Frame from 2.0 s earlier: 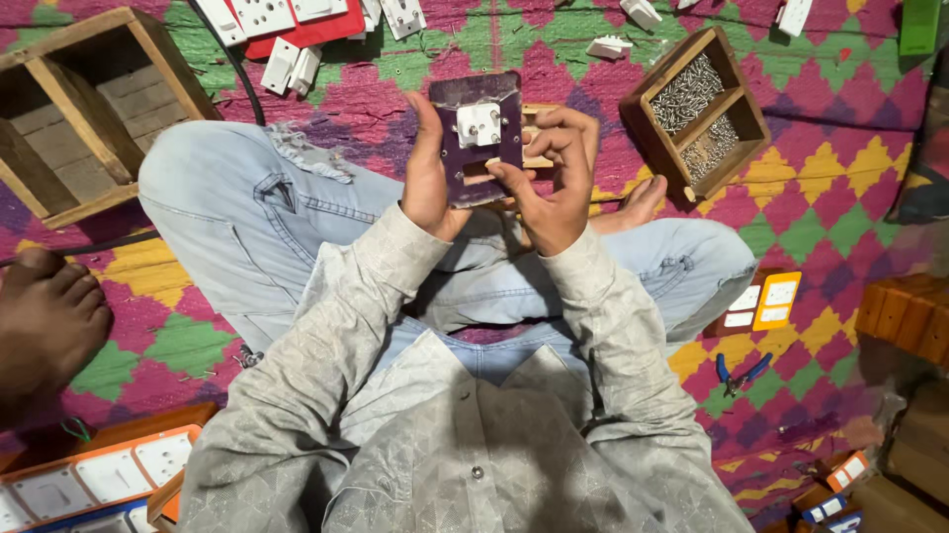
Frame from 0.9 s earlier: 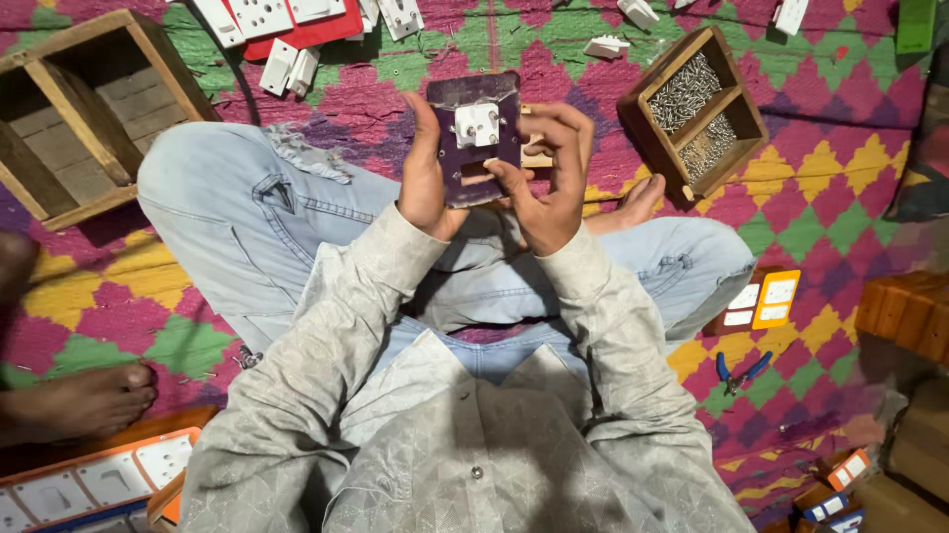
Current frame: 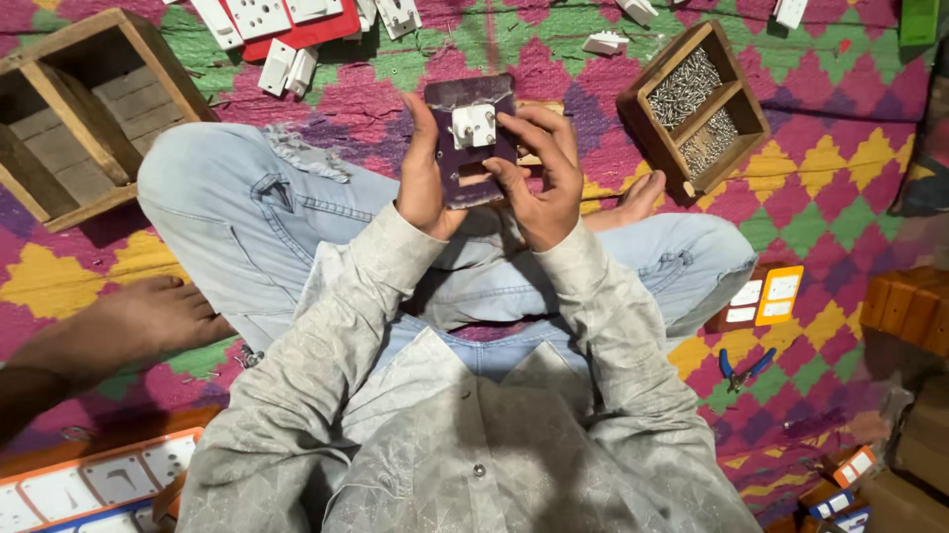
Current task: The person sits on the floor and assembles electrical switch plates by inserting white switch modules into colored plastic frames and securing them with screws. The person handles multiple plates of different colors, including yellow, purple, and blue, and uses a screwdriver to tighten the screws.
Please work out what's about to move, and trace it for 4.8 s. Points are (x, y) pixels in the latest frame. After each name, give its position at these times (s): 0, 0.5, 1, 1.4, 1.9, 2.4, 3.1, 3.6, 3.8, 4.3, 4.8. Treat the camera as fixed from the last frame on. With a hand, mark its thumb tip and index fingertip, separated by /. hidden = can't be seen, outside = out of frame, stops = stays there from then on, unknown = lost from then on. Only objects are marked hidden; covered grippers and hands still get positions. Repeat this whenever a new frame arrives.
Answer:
purple switch plate with white socket: (473, 141) (470, 140) (519, 155) (505, 146) (498, 133) (500, 147) (506, 134) (516, 139) (490, 150) stops
white switch module: (605, 43) (605, 43) (605, 43) (605, 43) (615, 25) (598, 127) (544, 118) (543, 133) (518, 148) stops
left hand: (400, 101)/(493, 102) (406, 102)/(494, 97) (501, 137)/(504, 123) (492, 125)/(493, 128) (487, 126)/(473, 109) (477, 119)/(485, 118) (462, 114)/(483, 106) (482, 128)/(489, 109) (513, 158)/(483, 122) (515, 156)/(478, 125) (515, 156)/(475, 125)
right hand: (484, 164)/(503, 119) (459, 210)/(502, 126) (572, 129)/(546, 135) (614, 50)/(624, 16) (603, 43)/(613, 14) (600, 132)/(591, 103) (567, 148)/(566, 137) (551, 145)/(575, 109) (526, 163)/(543, 147) (692, 100)/(700, 81) (685, 94)/(697, 91)

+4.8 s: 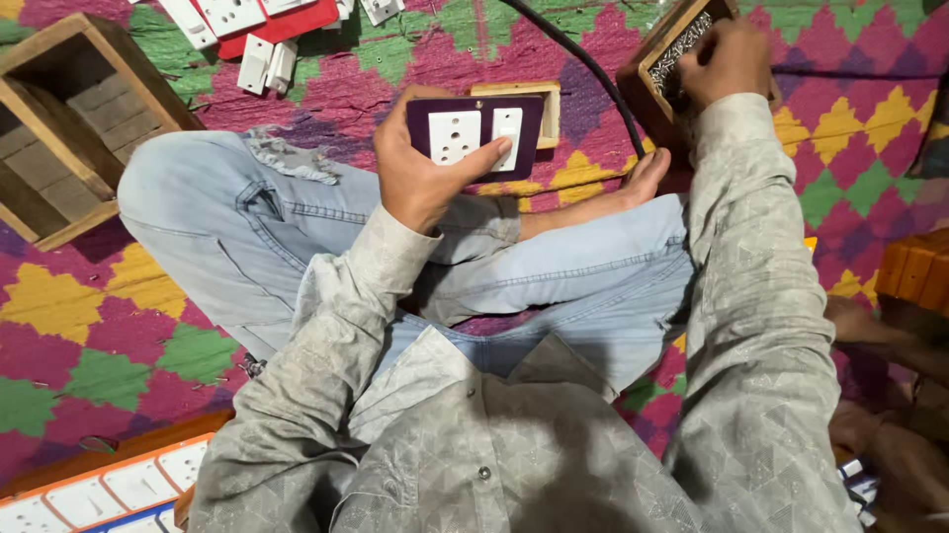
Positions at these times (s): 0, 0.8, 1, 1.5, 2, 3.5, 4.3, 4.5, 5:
purple switch plate with white socket: (474, 138) (472, 141) (472, 141) (470, 145) (464, 138) (467, 140) (464, 136) (472, 124) (535, 173)
white switch module: (506, 138) (503, 142) (504, 142) (502, 144) (494, 136) (497, 138) (494, 135) (503, 118) (541, 151)
small metal screw: hidden hidden hidden (592, 126) (516, 165) hidden hidden hidden hidden
left hand: (501, 144)/(457, 112) (501, 146)/(456, 115) (501, 147)/(455, 115) (497, 145)/(453, 121) (492, 138)/(448, 116) (497, 145)/(448, 119) (494, 136)/(444, 114) (491, 127)/(436, 82) (537, 251)/(571, 163)
right hand: (691, 58)/(704, 54) (686, 62)/(688, 45) (701, 46)/(700, 32) (604, 122)/(601, 121) (521, 166)/(524, 162) (502, 165)/(541, 144) (502, 167)/(534, 143) (524, 152)/(541, 126) (576, 131)/(563, 117)

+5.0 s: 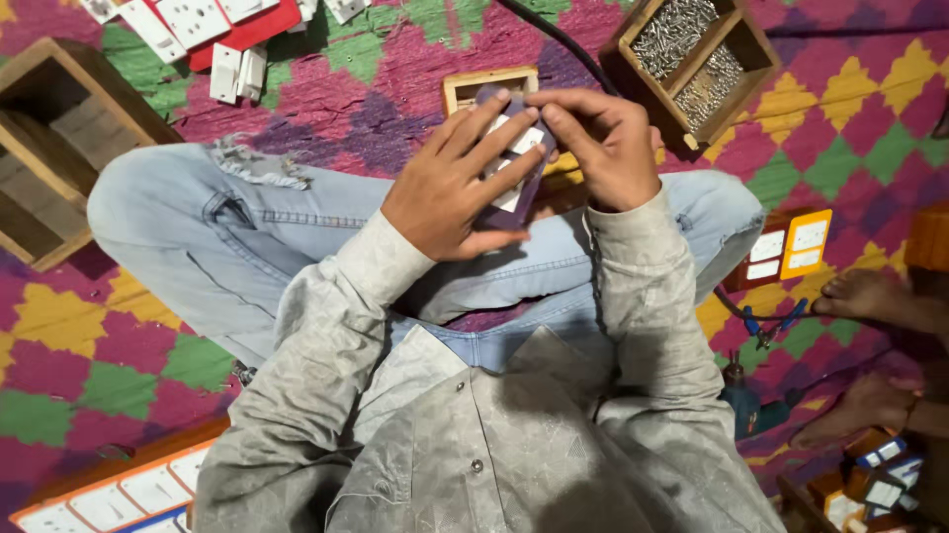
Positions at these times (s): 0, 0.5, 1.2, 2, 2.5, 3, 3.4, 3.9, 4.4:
purple switch plate with white socket: (509, 158) (509, 181) (430, 107) (442, 120) (449, 134) (455, 145) stops
white switch module: (513, 136) (512, 153) (459, 98) (470, 110) (478, 128) (487, 149) stops
left hand: (517, 239)/(541, 145) (534, 254)/(543, 149) (348, 86)/(457, 65) (356, 90)/(470, 73) (362, 94)/(474, 88) (369, 95)/(466, 91) (368, 95)/(483, 100) (360, 98)/(473, 98) (367, 98)/(467, 96)
right hand: (547, 112)/(534, 99) (536, 122)/(530, 103) (724, 90)/(719, 71) (796, 12)/(813, 1) (525, 91)/(518, 84) (492, 127)/(495, 107) (499, 132)/(494, 111) (494, 139)/(496, 114) (492, 128)/(494, 114)

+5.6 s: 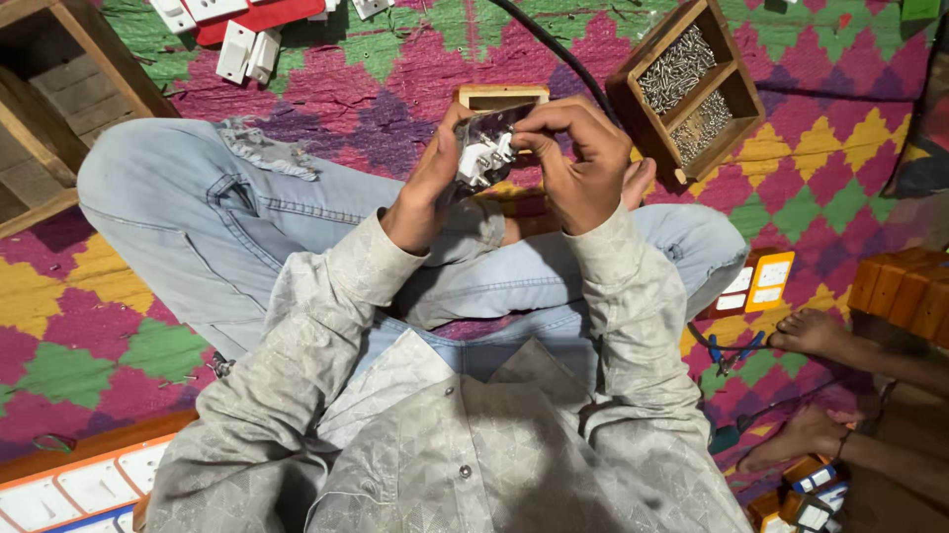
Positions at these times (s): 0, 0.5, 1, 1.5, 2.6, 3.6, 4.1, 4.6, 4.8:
purple switch plate with white socket: (486, 148) (495, 139) (497, 151) (496, 151) (506, 158) (517, 172) (505, 158) (470, 144) (466, 139)
white switch module: (504, 147) (502, 133) (503, 123) (504, 122) (515, 132) (526, 144) (515, 134) (504, 144) (500, 137)
left hand: (441, 127)/(499, 113) (477, 170)/(494, 128) (518, 229)/(490, 115) (504, 230)/(489, 127) (529, 238)/(498, 130) (530, 253)/(513, 136) (501, 217)/(500, 135) (369, 94)/(484, 92) (361, 86)/(487, 84)
right hand: (522, 128)/(528, 123) (519, 124)/(527, 126) (519, 140)/(528, 127) (516, 142)/(528, 121) (527, 140)/(532, 137) (566, 113)/(566, 93) (540, 133)/(534, 82) (504, 182)/(518, 103) (487, 188)/(532, 99)

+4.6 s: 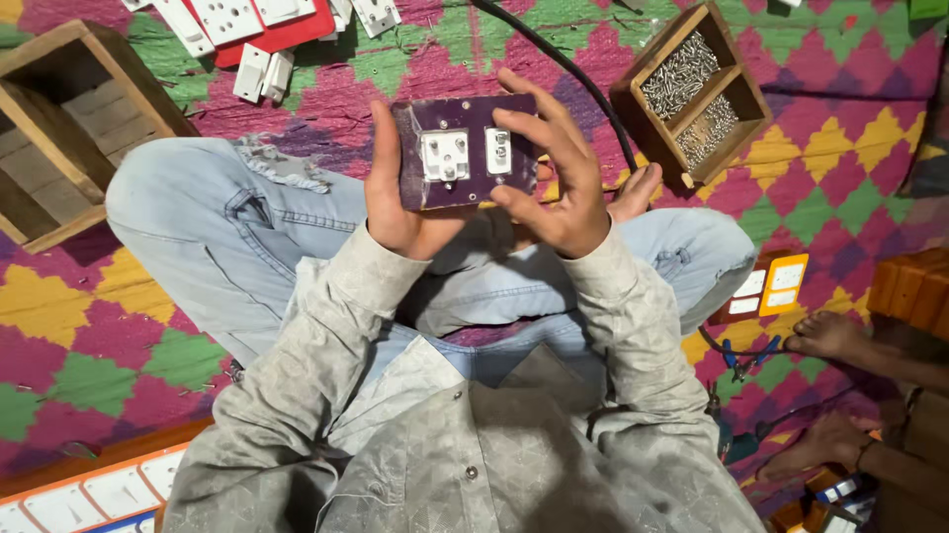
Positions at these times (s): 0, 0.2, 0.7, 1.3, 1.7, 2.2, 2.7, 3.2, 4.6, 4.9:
left hand: (367, 106)/(479, 100) (359, 98)/(481, 92) (359, 107)/(472, 106) (363, 113)/(470, 109) (362, 116)/(472, 109) (364, 120)/(473, 108) (366, 121)/(474, 109) (361, 119)/(473, 103) (499, 172)/(463, 121) (504, 175)/(462, 123)
right hand: (499, 187)/(510, 110) (484, 193)/(525, 105) (487, 205)/(526, 124) (484, 216)/(524, 126) (483, 221)/(520, 121) (485, 222)/(515, 129) (489, 220)/(515, 128) (482, 222)/(514, 124) (695, 58)/(703, 53) (701, 82)/(704, 76)

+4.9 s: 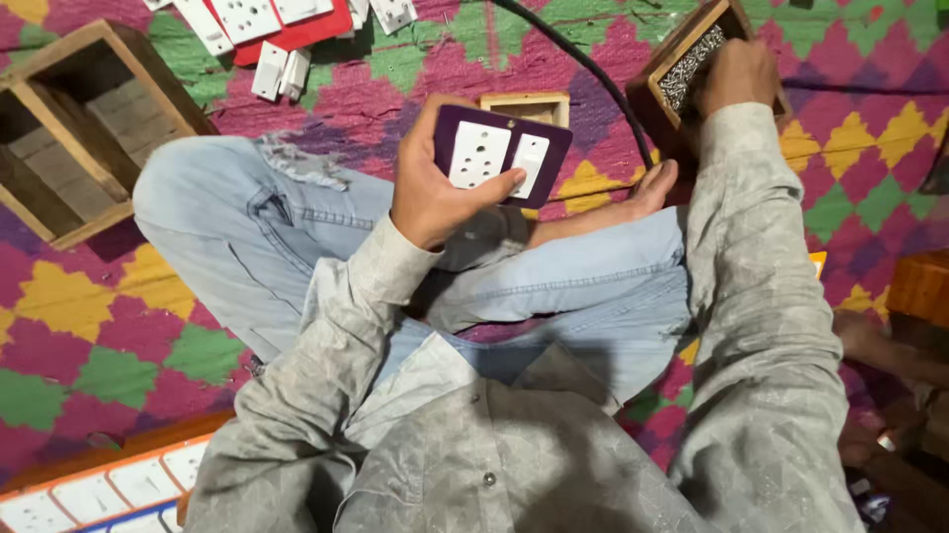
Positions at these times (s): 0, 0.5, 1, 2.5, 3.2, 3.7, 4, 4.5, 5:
purple switch plate with white socket: (500, 155) (491, 152) (486, 154) (516, 166) (459, 115) (463, 116) (471, 133) (486, 139) (491, 137)
white switch module: (526, 164) (518, 160) (511, 157) (540, 165) (463, 88) (464, 88) (473, 105) (489, 112) (494, 112)
small metal screw: hidden (713, 64) (525, 152) hidden hidden hidden hidden hidden hidden
left hand: (520, 178)/(479, 124) (511, 170)/(467, 116) (505, 166)/(460, 116) (545, 216)/(536, 140) (400, 77)/(489, 62) (403, 80)/(484, 77) (418, 94)/(496, 100) (437, 100)/(510, 101) (447, 105)/(510, 118)
right hand: (720, 80)/(724, 74) (729, 56)/(733, 46) (537, 159)/(540, 148) (564, 134)/(569, 105) (733, 136)/(745, 120) (738, 138)/(743, 129) (767, 99)/(779, 85) (584, 111)/(576, 101) (550, 131)/(547, 122)

